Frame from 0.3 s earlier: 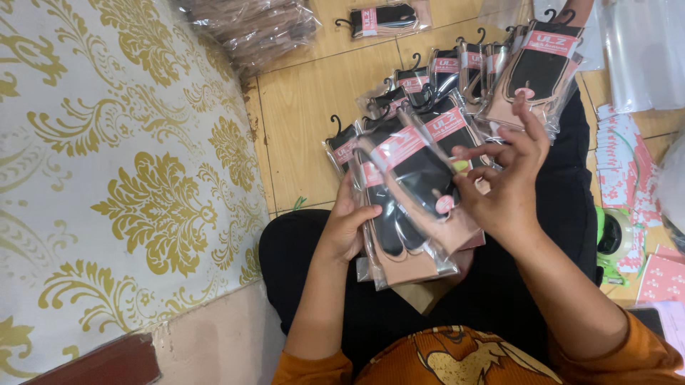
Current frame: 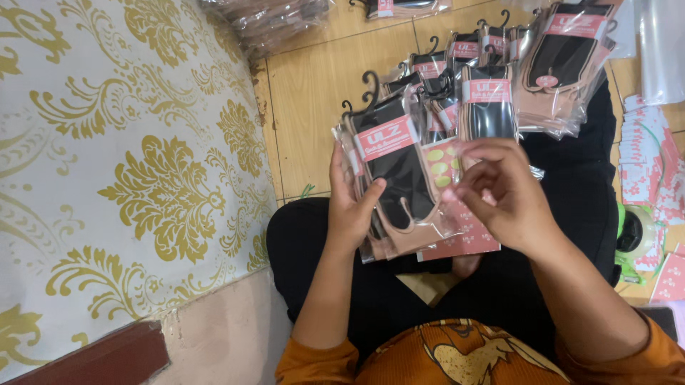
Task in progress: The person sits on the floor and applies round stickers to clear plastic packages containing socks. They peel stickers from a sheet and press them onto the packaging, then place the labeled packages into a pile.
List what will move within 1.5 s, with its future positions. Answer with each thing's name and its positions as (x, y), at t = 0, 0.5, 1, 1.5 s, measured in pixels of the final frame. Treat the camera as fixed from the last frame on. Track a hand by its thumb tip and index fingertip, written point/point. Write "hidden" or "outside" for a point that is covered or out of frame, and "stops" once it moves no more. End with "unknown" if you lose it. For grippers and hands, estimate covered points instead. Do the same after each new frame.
ULZ sock package: (397, 173) (430, 162) (527, 90) (528, 80)
stack of ULZ sock packages: (380, 187) (405, 175) (413, 157) (464, 139)
round pink sticker: (448, 196) (451, 209) (529, 117) (528, 109)
left hand: (380, 181)/(340, 144) (416, 179)/(361, 143) (403, 159)/(390, 135) (447, 149)/(435, 121)
right hand: (460, 188)/(470, 157) (453, 204)/(468, 177) (529, 140)/(536, 118) (480, 185)/(489, 146)

